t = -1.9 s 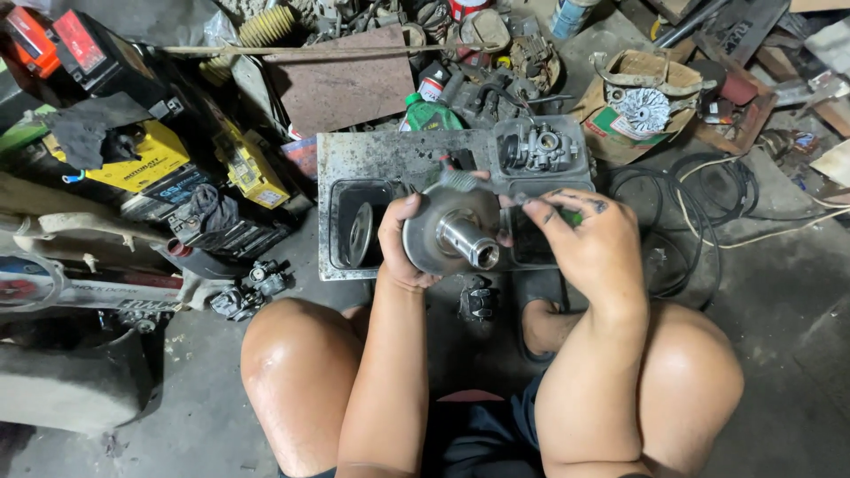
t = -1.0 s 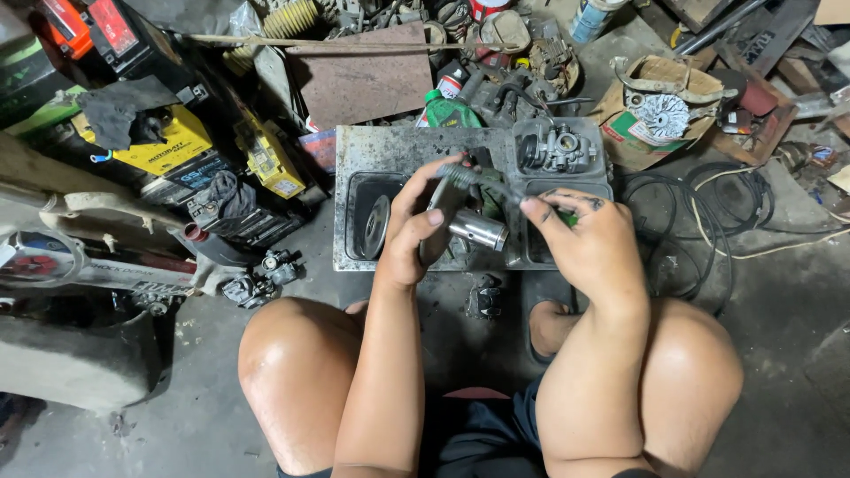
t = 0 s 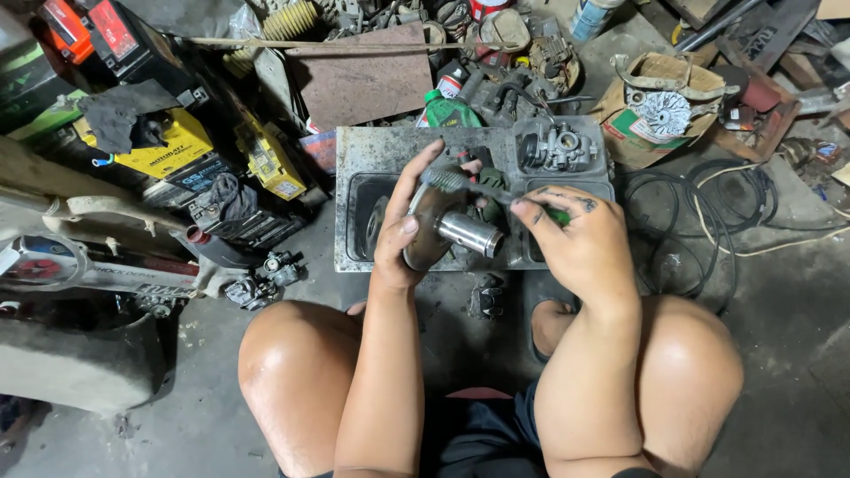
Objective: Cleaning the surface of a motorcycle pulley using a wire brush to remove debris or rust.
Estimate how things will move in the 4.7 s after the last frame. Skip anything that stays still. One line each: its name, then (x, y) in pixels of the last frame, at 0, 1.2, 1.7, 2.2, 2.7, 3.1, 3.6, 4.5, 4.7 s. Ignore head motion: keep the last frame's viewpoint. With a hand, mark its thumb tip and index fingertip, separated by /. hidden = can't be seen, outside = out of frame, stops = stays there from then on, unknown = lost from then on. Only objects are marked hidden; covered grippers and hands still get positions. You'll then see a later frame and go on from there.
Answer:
round metal pulley with shaft: (440, 219) (429, 221) (423, 222) (418, 209) (414, 206) (415, 207) (428, 200) (387, 189) (360, 189)
small brush with green handle: (498, 195) (496, 190) (492, 191) (490, 180) (478, 176) (478, 176) (530, 161) (461, 163) (470, 134)
left hand: (413, 226)/(439, 140) (398, 228)/(425, 143) (389, 230)/(418, 139) (396, 216)/(403, 141) (393, 212)/(395, 142) (399, 220)/(398, 142) (405, 217)/(413, 130) (334, 191)/(361, 150) (311, 196)/(338, 156)
right hand: (519, 204)/(525, 205) (518, 202)/(529, 205) (516, 201)/(526, 204) (496, 220)/(506, 211) (478, 212)/(488, 212) (476, 203)/(488, 208) (496, 191)/(495, 199) (451, 181)/(473, 168) (458, 169)/(483, 155)

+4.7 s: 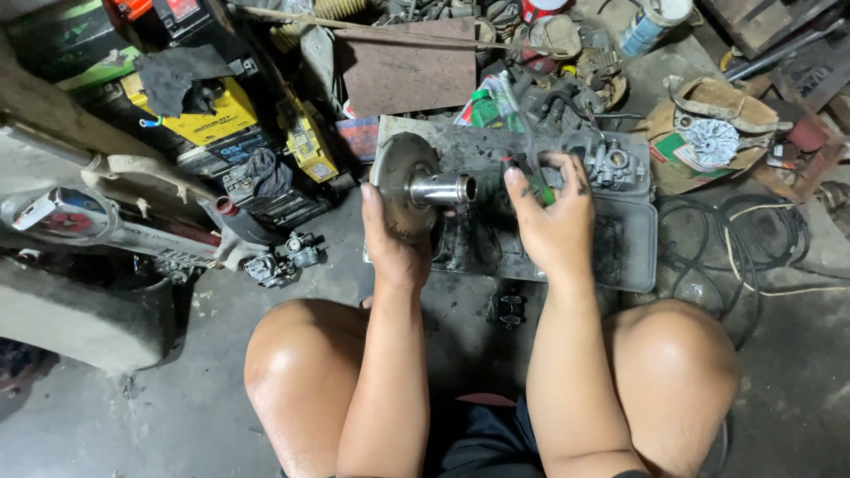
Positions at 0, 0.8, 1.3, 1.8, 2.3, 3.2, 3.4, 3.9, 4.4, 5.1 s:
round metal pulley with shaft: (409, 186) (383, 185) (398, 184) (433, 195) (460, 207) (477, 211) (474, 213) (472, 214) stops
small brush with green handle: (526, 141) (466, 217) (471, 214) (511, 166) (514, 187) (541, 185) (525, 203) (523, 200) (530, 190) (529, 188)
left hand: (361, 188)/(391, 149) (330, 184)/(373, 148) (350, 182)/(391, 148) (366, 186)/(423, 167) (402, 190)/(455, 178) (441, 212)/(471, 148) (449, 218)/(471, 150) (454, 217)/(470, 153) (452, 221)/(467, 153) (435, 220)/(465, 150)
right hand: (509, 175)/(535, 164) (474, 222)/(481, 223) (473, 220)/(481, 222) (527, 183)/(516, 199) (530, 198)/(532, 208) (561, 200)/(568, 205) (546, 213)/(551, 212) (543, 214)/(552, 217) (552, 207)/(557, 213) (556, 208)/(557, 217)

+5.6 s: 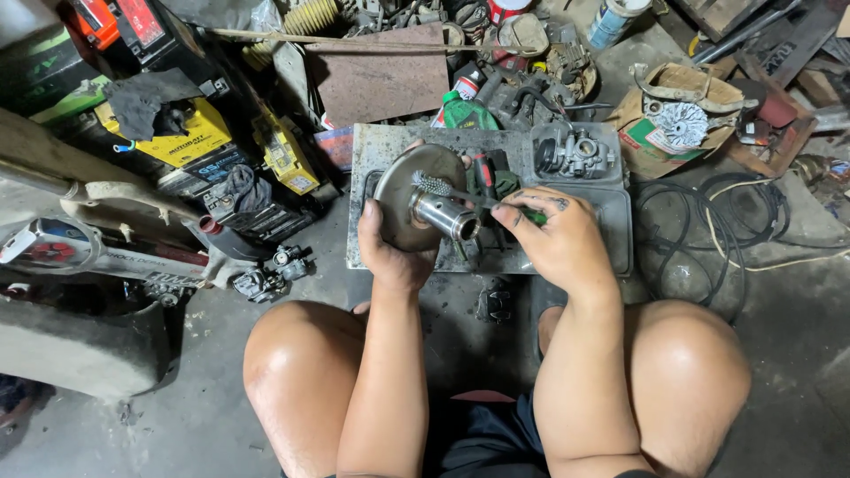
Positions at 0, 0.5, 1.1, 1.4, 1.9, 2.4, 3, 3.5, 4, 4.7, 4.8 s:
round metal pulley with shaft: (421, 199) (430, 204) (434, 206) (435, 206) (436, 205) (434, 204) (430, 197) (429, 195) (438, 194) (401, 197) (384, 197)
small brush with green handle: (478, 200) (497, 180) (504, 175) (506, 176) (506, 176) (520, 157) (516, 171) (511, 159) (546, 149) (506, 140) (498, 144)
left hand: (367, 190)/(418, 156) (391, 213)/(429, 139) (404, 227)/(423, 144) (407, 230)/(426, 147) (409, 231)/(426, 147) (410, 228)/(422, 145) (414, 217)/(408, 145) (414, 229)/(399, 144) (401, 202)/(410, 137) (401, 183)/(387, 154) (386, 181)/(362, 148)
right hand: (499, 204)/(505, 208) (522, 192)/(524, 199) (530, 195)/(534, 198) (532, 191)/(534, 198) (527, 194)/(533, 197) (532, 193)/(531, 203) (489, 210)/(492, 217) (493, 199)/(492, 211) (506, 188)/(507, 196) (491, 182)/(496, 177) (486, 175)/(500, 174)

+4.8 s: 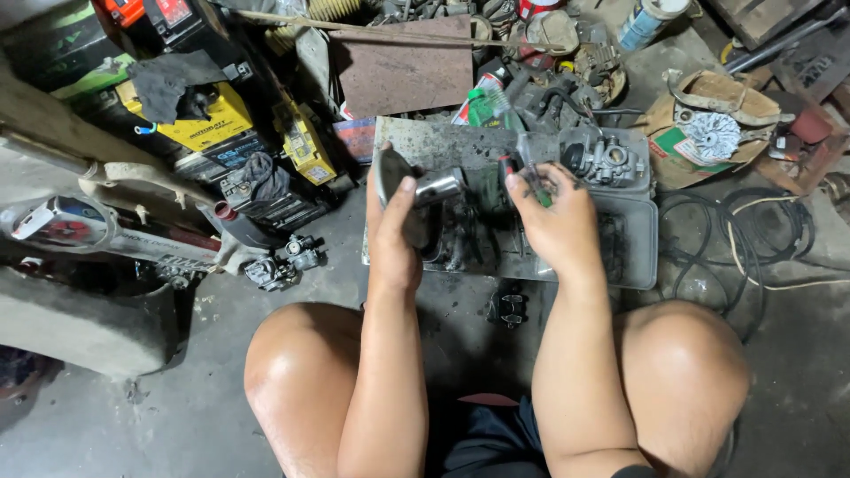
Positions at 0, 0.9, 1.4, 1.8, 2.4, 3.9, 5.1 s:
round metal pulley with shaft: (405, 195) (380, 188) (398, 194) (428, 207) (457, 224) (464, 228) (443, 226)
small brush with green handle: (523, 146) (464, 215) (474, 187) (500, 192) (507, 205) (513, 208) (530, 199)
left hand: (410, 179)/(384, 144) (379, 181)/(353, 138) (338, 192)/(385, 133) (349, 189)/(440, 143) (401, 198)/(476, 162) (401, 200)/(488, 166) (371, 219)/(464, 153)
right hand: (509, 177)/(523, 176) (479, 226)/(483, 226) (483, 196)/(486, 199) (520, 198)/(522, 200) (523, 209)/(527, 214) (532, 215)/(538, 215) (547, 208)/(556, 208)

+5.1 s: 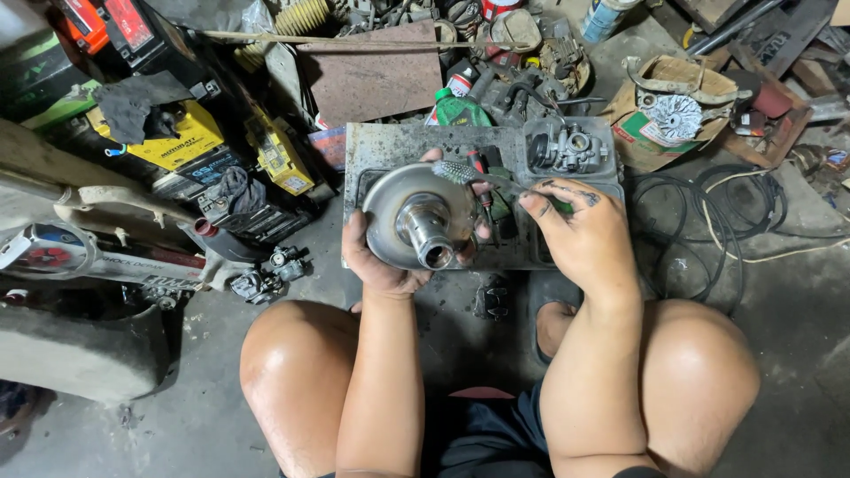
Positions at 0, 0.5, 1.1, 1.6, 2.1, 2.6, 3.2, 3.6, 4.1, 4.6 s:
round metal pulley with shaft: (418, 216) (417, 216) (401, 205) (390, 200) (391, 195) (393, 195) (403, 194) (401, 192) (407, 191) (412, 192)
small brush with green handle: (503, 187) (498, 187) (498, 197) (479, 221) (469, 229) (463, 238) (468, 238) (475, 233) (474, 240) (493, 200)
left hand: (346, 213)/(436, 144) (343, 214)/(432, 144) (326, 196)/(397, 133) (317, 193)/(386, 131) (315, 189)/(381, 133) (319, 191)/(376, 140) (334, 191)/(386, 144) (331, 189)/(386, 144) (327, 197)/(395, 138) (335, 185)/(408, 132)
right hand: (520, 194)/(530, 194) (519, 198)/(527, 198) (522, 207)/(527, 206) (499, 225)/(506, 221) (488, 233)/(497, 231) (482, 244)/(490, 241) (488, 242)/(496, 240) (496, 237)/(506, 232) (490, 243)/(500, 235) (510, 210)/(518, 208)

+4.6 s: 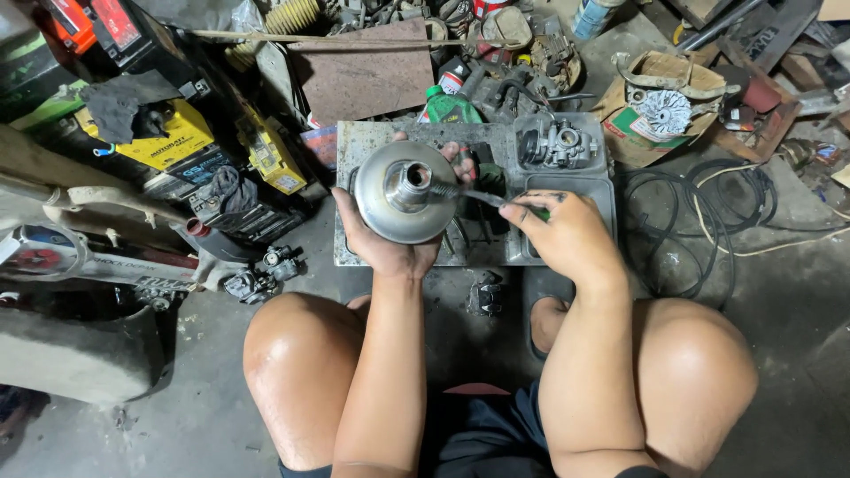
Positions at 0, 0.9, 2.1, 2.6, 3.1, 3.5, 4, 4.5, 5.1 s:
round metal pulley with shaft: (406, 191) (407, 190) (409, 192) (403, 193) (404, 192) (407, 194) (393, 194) (390, 196) (383, 198)
small brush with green handle: (487, 198) (471, 224) (467, 234) (467, 227) (463, 200) (459, 214) (473, 219) (459, 224) (472, 203)
left hand: (329, 185)/(401, 132) (333, 185)/(398, 134) (329, 188)/(397, 135) (329, 192)/(390, 139) (335, 190)/(383, 147) (337, 189)/(383, 149) (332, 187)/(372, 162) (335, 194)/(366, 146) (320, 198)/(358, 146)
right hand: (505, 207)/(513, 206) (493, 233)/(500, 238) (482, 242)/(488, 244) (486, 231)/(478, 224) (478, 206)/(479, 189) (480, 218)/(473, 209) (494, 225)/(491, 222) (480, 230)/(477, 228) (491, 209)/(491, 197)

